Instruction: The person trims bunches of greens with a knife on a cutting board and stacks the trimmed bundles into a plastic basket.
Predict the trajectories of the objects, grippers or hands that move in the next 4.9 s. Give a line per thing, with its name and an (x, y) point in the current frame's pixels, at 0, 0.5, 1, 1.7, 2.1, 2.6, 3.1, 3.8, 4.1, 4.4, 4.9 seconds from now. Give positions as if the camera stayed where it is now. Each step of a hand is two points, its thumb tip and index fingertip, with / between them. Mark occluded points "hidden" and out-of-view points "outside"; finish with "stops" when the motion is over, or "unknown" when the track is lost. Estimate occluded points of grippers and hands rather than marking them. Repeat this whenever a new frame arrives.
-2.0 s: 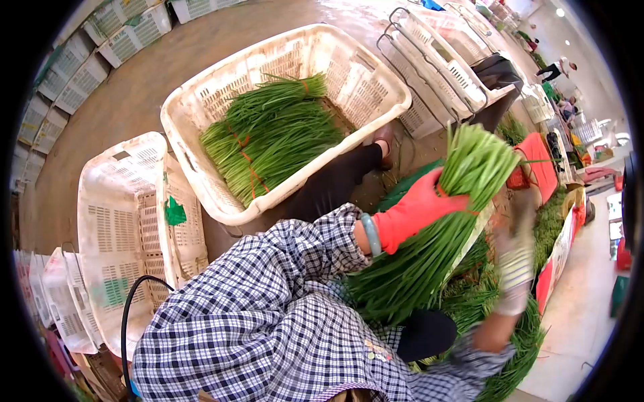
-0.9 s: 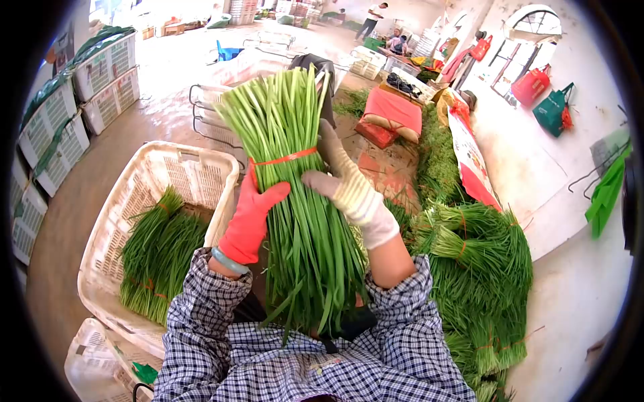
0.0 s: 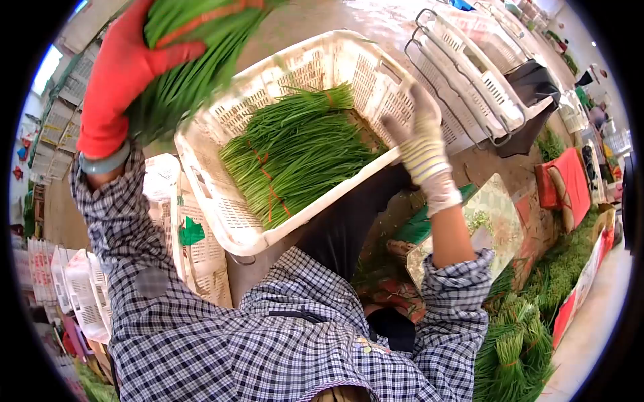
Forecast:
bunch of green chives tied with orange string: (196, 50) (308, 129) (309, 122) stops
cream plastic basket: (302, 141) (316, 135) (317, 127) (315, 131) (318, 130) (321, 128) (324, 126) (326, 123) (326, 124) (308, 128) (351, 150)
left hand: (205, 42)/outside (322, 134)/(324, 109) (324, 118)/(328, 101) (287, 111)/(286, 110) (292, 122)/(289, 116) (299, 117)/(297, 108) (300, 116)/(301, 112) (307, 107)/(308, 109) (291, 102)/(293, 102) (362, 166)/(367, 171) (378, 269)/(401, 252)
right hand: (381, 119)/(418, 85) (343, 157)/(360, 126) (343, 156)/(355, 130) stops

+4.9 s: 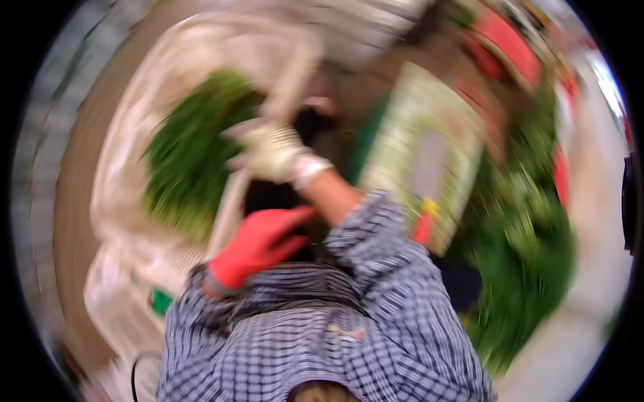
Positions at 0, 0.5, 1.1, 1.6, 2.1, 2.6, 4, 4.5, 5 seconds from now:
bunch of green chives tied with orange string: hidden (511, 325) (511, 325) (509, 321) (511, 318) (501, 312) (489, 146) (436, 199) (340, 230)
cream plastic basket: (196, 146) (161, 161) stops
left hand: (300, 242)/(311, 211) (200, 190)/(206, 189) (180, 157)/(179, 144) (298, 174)/(301, 146) (333, 185)/(343, 158) (337, 183)/(348, 158) (478, 300)/(498, 252) (420, 201)/(430, 160) (286, 235)/(285, 212)
right hand: (234, 163)/(231, 131) (514, 280)/(514, 263) (490, 322)/(489, 320) (489, 338)/(506, 341) (491, 337)/(504, 335) (487, 336)/(499, 338) (536, 293)/(568, 259) (464, 240)/(468, 164) (354, 225)/(354, 211)

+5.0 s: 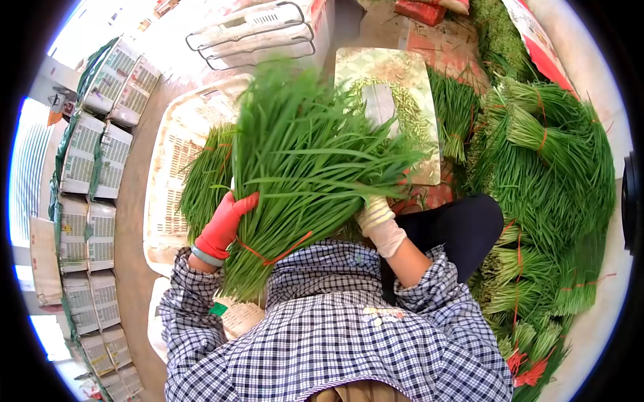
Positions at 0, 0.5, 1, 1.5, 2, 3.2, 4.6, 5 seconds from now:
bunch of green chives tied with orange string: (297, 181) (289, 178) (258, 157) (258, 156) (252, 158) (269, 156) (273, 151) (273, 152)
left hand: (259, 197)/(264, 187) (241, 192)/(249, 187) (233, 191)/(242, 179) (234, 189)/(242, 175) (239, 188)/(245, 174) (246, 190)/(252, 176) (251, 189)/(255, 175) (256, 193)/(257, 175)
right hand: (345, 193)/(342, 182) (372, 215)/(370, 208) (280, 198)/(282, 165) (312, 156)/(305, 133) (306, 141)/(297, 125) (297, 98)/(298, 93) (335, 32)/(329, 19) (285, 89)/(296, 89)

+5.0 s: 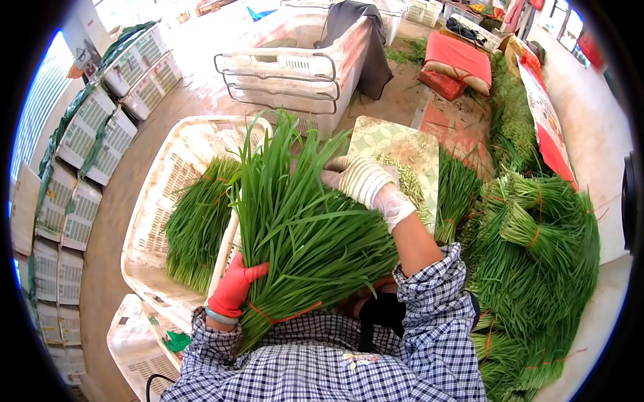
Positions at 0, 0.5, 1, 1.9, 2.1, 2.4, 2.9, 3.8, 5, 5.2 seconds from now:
bunch of green chives tied with orange string: (297, 236) (294, 237) (305, 234) (292, 242) (372, 302) (341, 277) (287, 253) (276, 245) (282, 243) (284, 245)
left hand: (270, 266)/(271, 245) (268, 262)/(272, 247) (264, 261)/(266, 240) (263, 272)/(259, 246) (324, 357)/(336, 322) (266, 303)/(267, 261) (244, 272)/(244, 247) (249, 251)/(253, 240) (252, 252)/(256, 242) (254, 253)/(257, 241)
right hand: (320, 171)/(326, 168) (350, 153)/(350, 149) (403, 159)/(397, 150) (359, 289)/(357, 290) (353, 276)/(328, 278) (375, 257)/(348, 255) (461, 198)/(436, 181) (300, 254)/(301, 246) (314, 209)/(325, 196) (316, 211)/(325, 209)

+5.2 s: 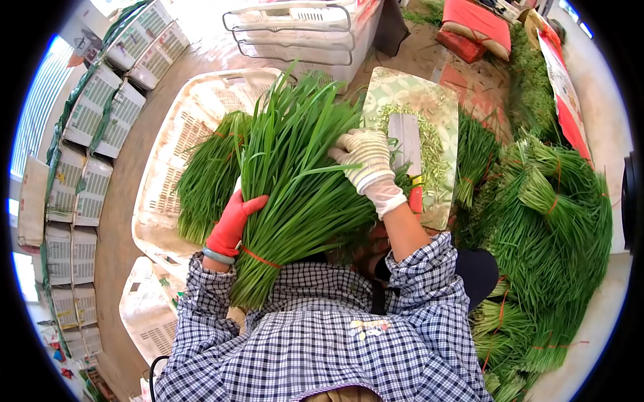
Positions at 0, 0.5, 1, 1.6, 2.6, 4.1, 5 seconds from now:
bunch of green chives tied with orange string: (297, 189) (297, 187) (298, 186) (301, 187) (290, 186) (290, 182) (319, 164)
left hand: (265, 196)/(268, 185) (265, 197)/(269, 184) (267, 199)/(271, 183) (265, 201)/(267, 182) (259, 198)/(262, 185) (265, 197)/(268, 180) (246, 183)/(251, 163)
right hand: (331, 153)/(340, 151) (429, 123)/(438, 109) (349, 148)/(355, 137) (367, 137)/(372, 138) (319, 211)/(324, 194) (302, 128)/(314, 121) (278, 251)/(250, 194)

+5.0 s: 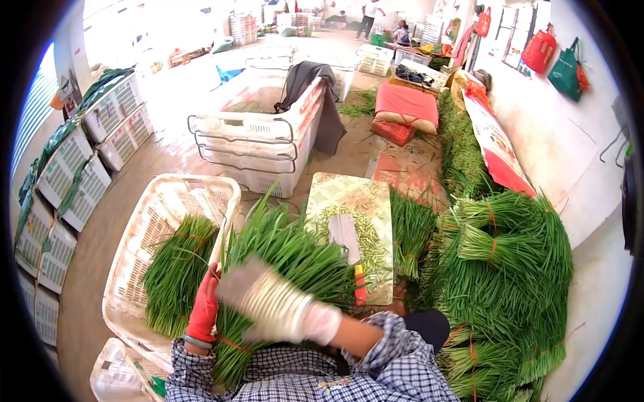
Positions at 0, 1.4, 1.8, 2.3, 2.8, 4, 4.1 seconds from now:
bunch of green chives tied with orange string: (272, 266) (272, 285) (265, 241) (283, 263) (276, 274) (261, 267) (262, 267)
cleaver with red and yellow handle: (348, 251) (348, 251) (348, 251) (359, 247) (374, 256) (343, 279) (344, 284)
left hand: (214, 282)/(216, 265) (282, 300)/(270, 242) (274, 266)/(246, 183) (298, 273)/(314, 225) (324, 297)/(334, 251) (326, 276)/(321, 253) (326, 275)/(321, 253)
right hand: (248, 333)/(223, 291) (259, 305)/(251, 204) (351, 208)/(362, 169) (361, 267)/(370, 253) (368, 284)/(380, 264) (350, 308)/(353, 292) (350, 308)/(353, 293)

